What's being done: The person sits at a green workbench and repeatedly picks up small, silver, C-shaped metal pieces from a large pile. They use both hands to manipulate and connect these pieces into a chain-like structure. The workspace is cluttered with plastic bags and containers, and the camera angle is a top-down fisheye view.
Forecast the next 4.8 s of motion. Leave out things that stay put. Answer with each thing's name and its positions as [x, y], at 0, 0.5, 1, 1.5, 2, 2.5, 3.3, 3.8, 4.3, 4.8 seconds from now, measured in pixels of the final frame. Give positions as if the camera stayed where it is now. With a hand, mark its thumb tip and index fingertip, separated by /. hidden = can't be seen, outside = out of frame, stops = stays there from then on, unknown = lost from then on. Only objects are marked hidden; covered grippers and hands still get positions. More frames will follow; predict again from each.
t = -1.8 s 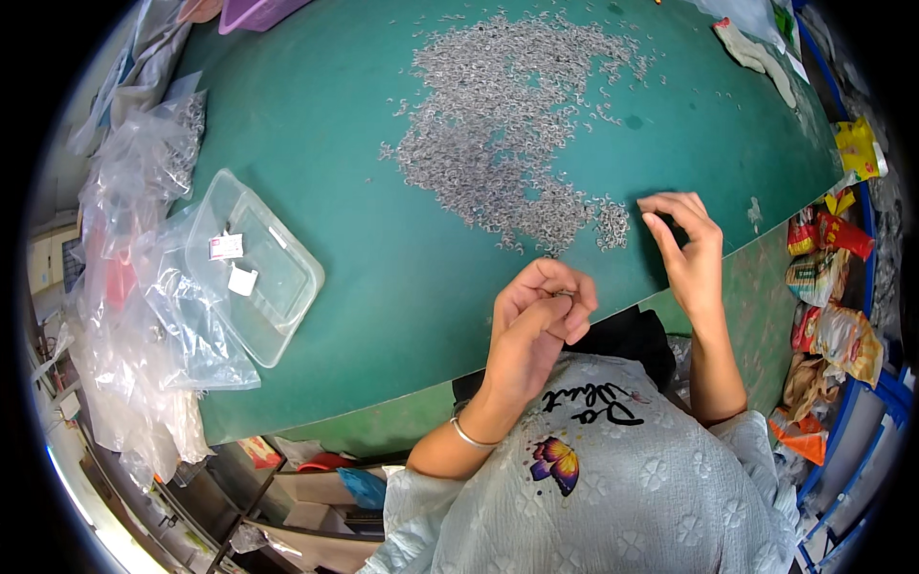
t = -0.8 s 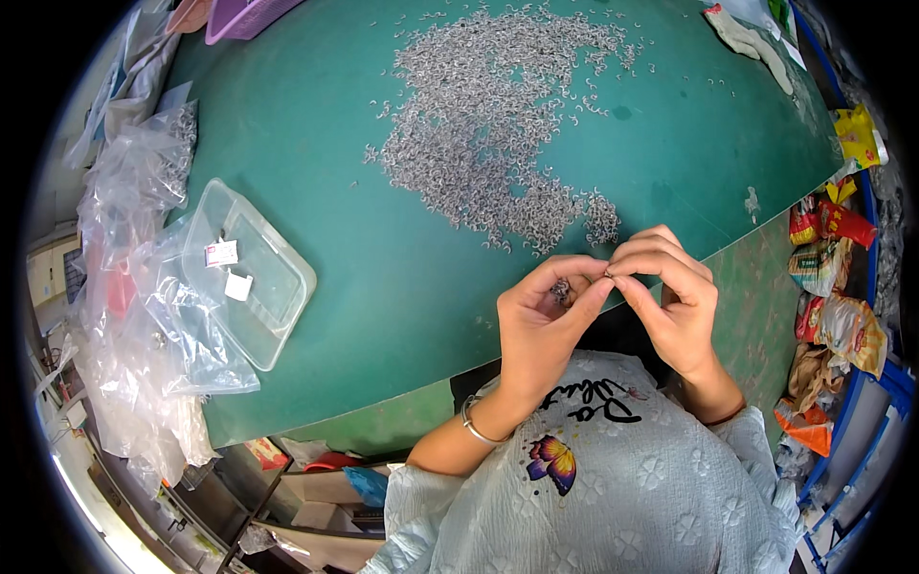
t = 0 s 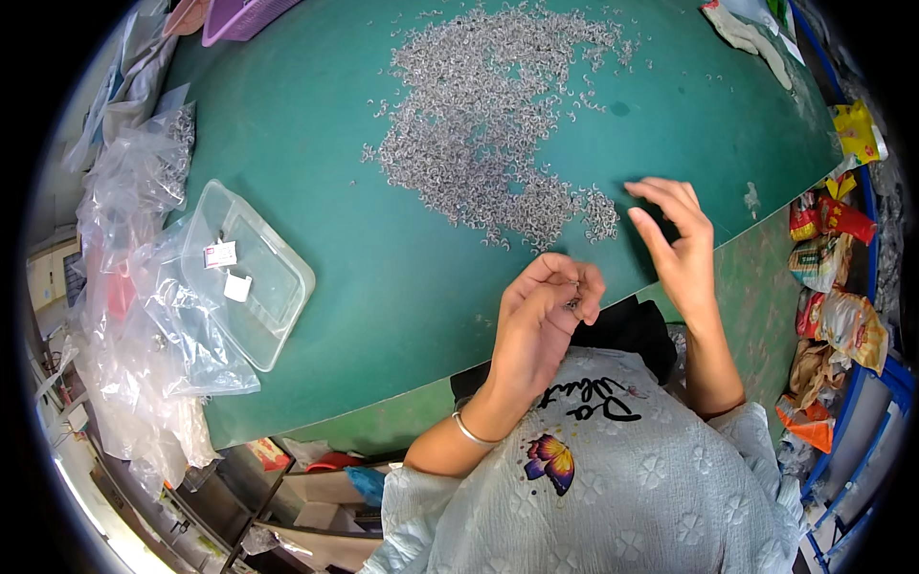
small bunch of silver C-shaped metal pieces: [572, 303] [564, 294] [552, 279] [551, 281] [565, 261] [553, 266] [554, 262] [555, 279] [563, 290] [561, 298]
silver C-shaped metal piece: hidden hidden [620, 208] [614, 210] [606, 239] [597, 248] [599, 242] [608, 267] [617, 278] [624, 290]
left hand: [567, 283]/[578, 278] [562, 265]/[585, 251] [575, 271]/[590, 255] [577, 273]/[588, 256] [606, 249]/[602, 229] [589, 255]/[591, 246] [590, 255]/[588, 236] [602, 276]/[599, 249] [606, 286]/[607, 263] [610, 301]/[610, 270]
right hand: [632, 215]/[633, 191] [608, 225]/[613, 198] [628, 213]/[629, 207] [624, 218]/[624, 201] [614, 247]/[617, 228] [609, 258]/[610, 242] [604, 247]/[605, 236] [610, 272]/[614, 258] [619, 286]/[625, 271] [621, 294]/[629, 279]

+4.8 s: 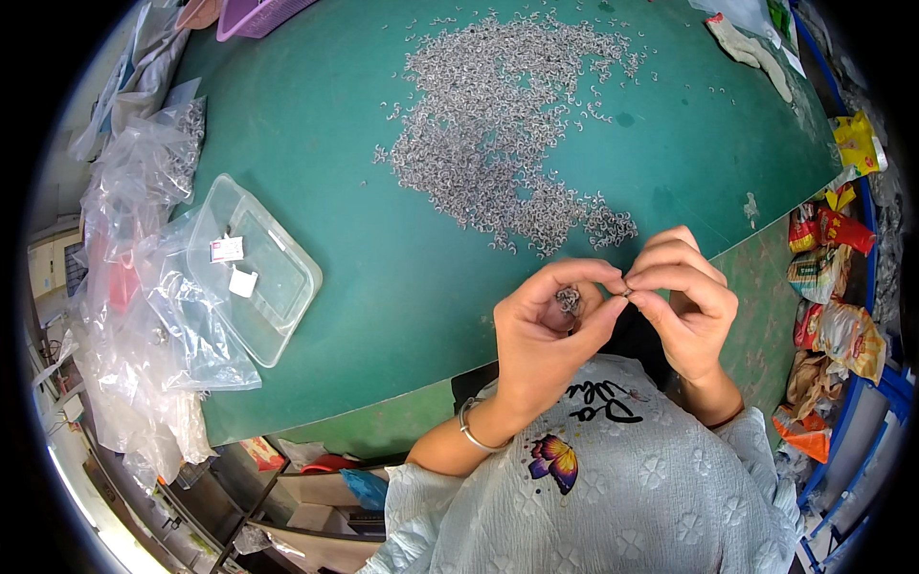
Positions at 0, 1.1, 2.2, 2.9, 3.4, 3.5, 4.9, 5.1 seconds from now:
small bunch of silver C-shaped metal pieces: [567, 300] hidden [569, 283] [571, 300] [571, 287] [566, 280] [568, 274] [569, 283]
silver C-shaped metal piece: hidden [616, 220] [612, 264] [624, 284] hidden hidden hidden hidden
left hand: [614, 303]/[615, 273] [558, 275]/[576, 257] [605, 274]/[605, 252] [612, 292]/[616, 276] [603, 289]/[603, 260] [589, 283]/[593, 254] [607, 265]/[604, 240] [610, 272]/[610, 253]
right hand: [625, 297]/[633, 283] [623, 226]/[621, 212] [616, 269]/[621, 257] [626, 288]/[631, 274] [639, 245]/[640, 231] [629, 226]/[631, 204] [620, 253]/[620, 224] [625, 264]/[633, 227]

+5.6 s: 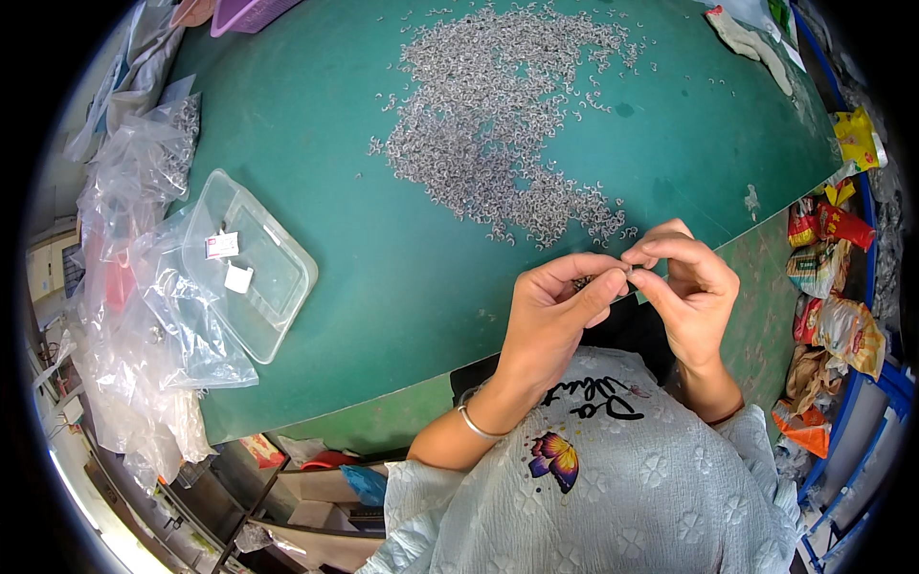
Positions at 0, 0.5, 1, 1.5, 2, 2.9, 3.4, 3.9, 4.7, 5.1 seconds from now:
small bunch of silver C-shaped metal pieces: [580, 284] [584, 288] [588, 291] [573, 298] [569, 294] [561, 288] [566, 300] [566, 303] [576, 313] [578, 316]
silver C-shaped metal piece: hidden hidden hidden hidden [602, 233] [610, 270] [617, 283] [621, 286] [632, 301] [635, 305]
left hand: [611, 275]/[622, 267] [611, 277]/[623, 282] [614, 285]/[625, 284] [561, 269]/[575, 286] [575, 267]/[592, 249] [602, 279]/[600, 254] [611, 294]/[611, 277] [609, 297]/[611, 285] [621, 312]/[624, 300] [623, 321]/[628, 308]
right hand: [630, 277]/[639, 245] [634, 287]/[642, 266] [637, 287]/[648, 265] [618, 236]/[623, 216] [609, 237]/[611, 220] [615, 276]/[623, 247] [622, 283]/[632, 268] [623, 294]/[634, 270] [633, 303]/[646, 289] [634, 306]/[646, 291]

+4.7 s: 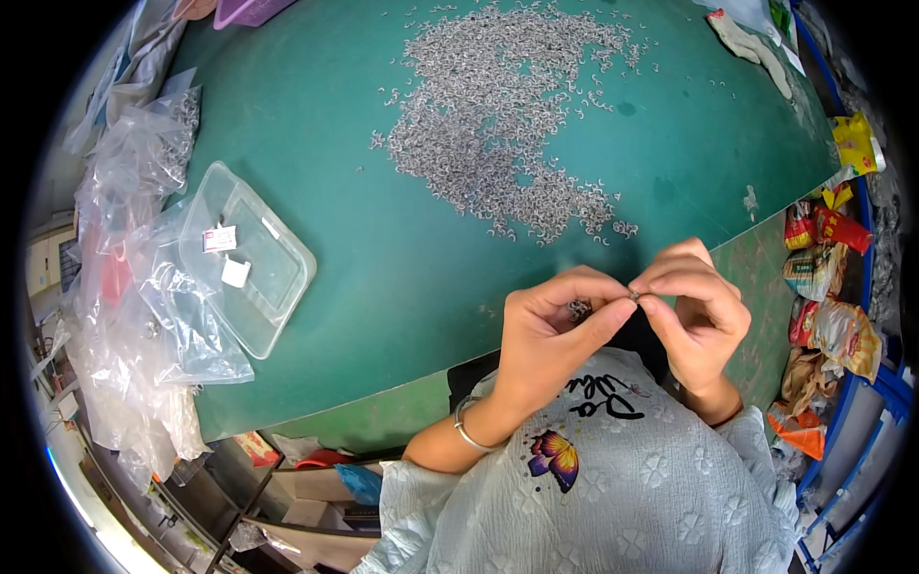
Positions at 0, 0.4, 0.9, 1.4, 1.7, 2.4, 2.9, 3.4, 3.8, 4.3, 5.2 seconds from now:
small bunch of silver C-shaped metal pieces: [579, 309] [581, 311] [547, 291] [541, 292] [546, 291] [560, 307] [568, 313] [574, 319] [572, 324] [568, 327] [546, 288]
silver C-shaped metal piece: [635, 297] [638, 301] [594, 268] [584, 263] [593, 266] [617, 291] [627, 300] [633, 308] [634, 319] [630, 321] hidden
left hand: [623, 308]/[627, 296] [626, 316]/[630, 304] [586, 278]/[588, 269] [580, 272]/[580, 263] [586, 276]/[586, 268] [609, 304]/[610, 289] [617, 313]/[620, 301] [620, 320]/[625, 303] [622, 327]/[629, 307] [623, 333]/[629, 307] [565, 284]/[579, 272]
right hand: [635, 299]/[648, 285] [637, 302]/[649, 286] [651, 207]/[650, 191] [629, 205]/[630, 193] [627, 218]/[627, 204] [617, 290]/[622, 279] [626, 296]/[634, 289] [630, 307]/[636, 297] [632, 324]/[637, 308] [633, 316]/[635, 311] [599, 216]/[598, 206]

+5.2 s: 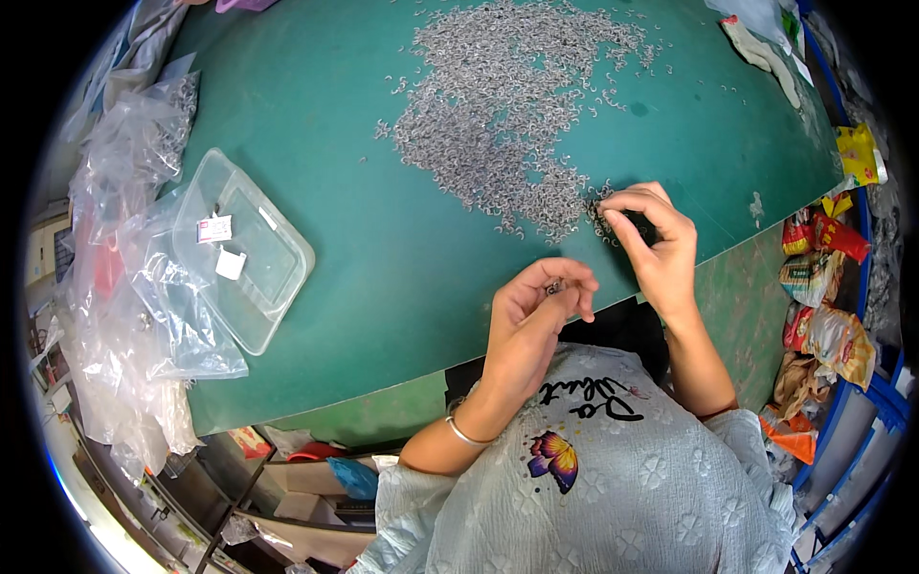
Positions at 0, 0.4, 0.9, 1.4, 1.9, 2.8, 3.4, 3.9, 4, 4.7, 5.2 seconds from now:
small bunch of silver C-shaped metal pieces: [554, 288] [564, 290] [573, 298] [577, 304] [574, 307] [573, 311] [577, 309] [578, 313] [578, 314] [540, 311] [488, 315]
silver C-shaped metal piece: [602, 211] [626, 268] [629, 289] [631, 295] [635, 302] [639, 306] [637, 304] hidden hidden hidden hidden
left hand: [574, 285]/[589, 273] [608, 285]/[610, 260] [612, 295]/[617, 290] [616, 302]/[622, 292] [623, 308]/[624, 293] [623, 317]/[625, 295] [618, 307]/[632, 286] [593, 289]/[615, 279] [580, 281]/[600, 278] [544, 282]/[559, 264] [490, 302]/[498, 269]
right hand: [609, 216]/[608, 206] [626, 272]/[626, 258] [627, 297]/[628, 281] unknown

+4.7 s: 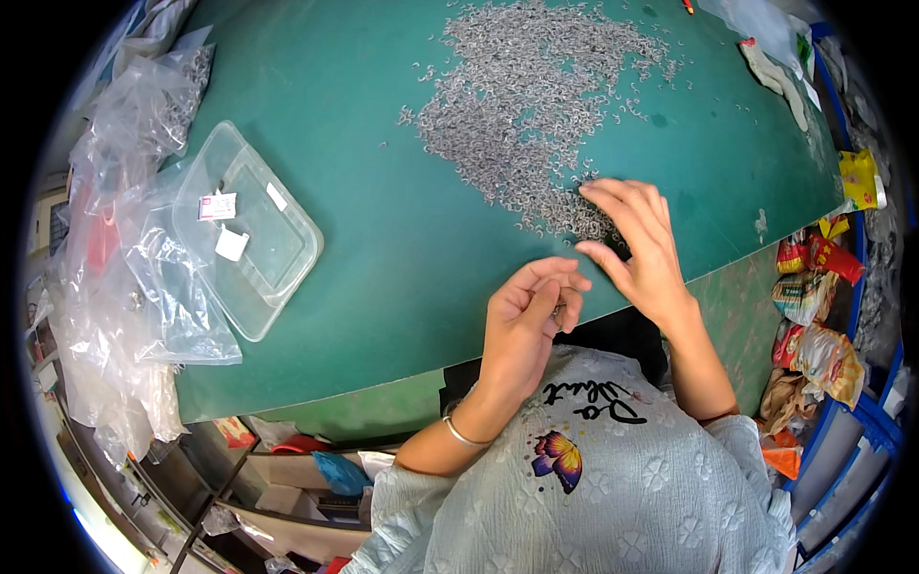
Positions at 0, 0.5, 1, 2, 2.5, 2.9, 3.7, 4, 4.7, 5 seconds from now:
small bunch of silver C-shaped metal pieces: [557, 310] [504, 311] [484, 295] [446, 263] [450, 276] stops
silver C-shaped metal piece: hidden hidden hidden hidden [583, 249] [591, 250] [614, 291] [609, 287] hidden hidden
small heap of silver C-shaped metal pieces: [592, 218] [594, 206] [612, 188] [653, 166] stops
left hand: [560, 281]/[576, 265] [505, 298]/[515, 266] [490, 275]/[508, 256] [466, 304]/[495, 272] [557, 285]/[563, 263] [580, 260]/[580, 251] [598, 305]/[602, 286] [594, 301]/[595, 288] [553, 293]/[555, 273] [554, 294]/[555, 274]
right hand: [587, 240]/[593, 204] [586, 251]/[589, 220] [594, 256]/[597, 199] [588, 318]/[588, 248] [608, 269]/[604, 243] [613, 264]/[612, 242] [609, 296]/[615, 285] [607, 292]/[609, 282] [599, 275]/[599, 262] [591, 284]/[593, 268]

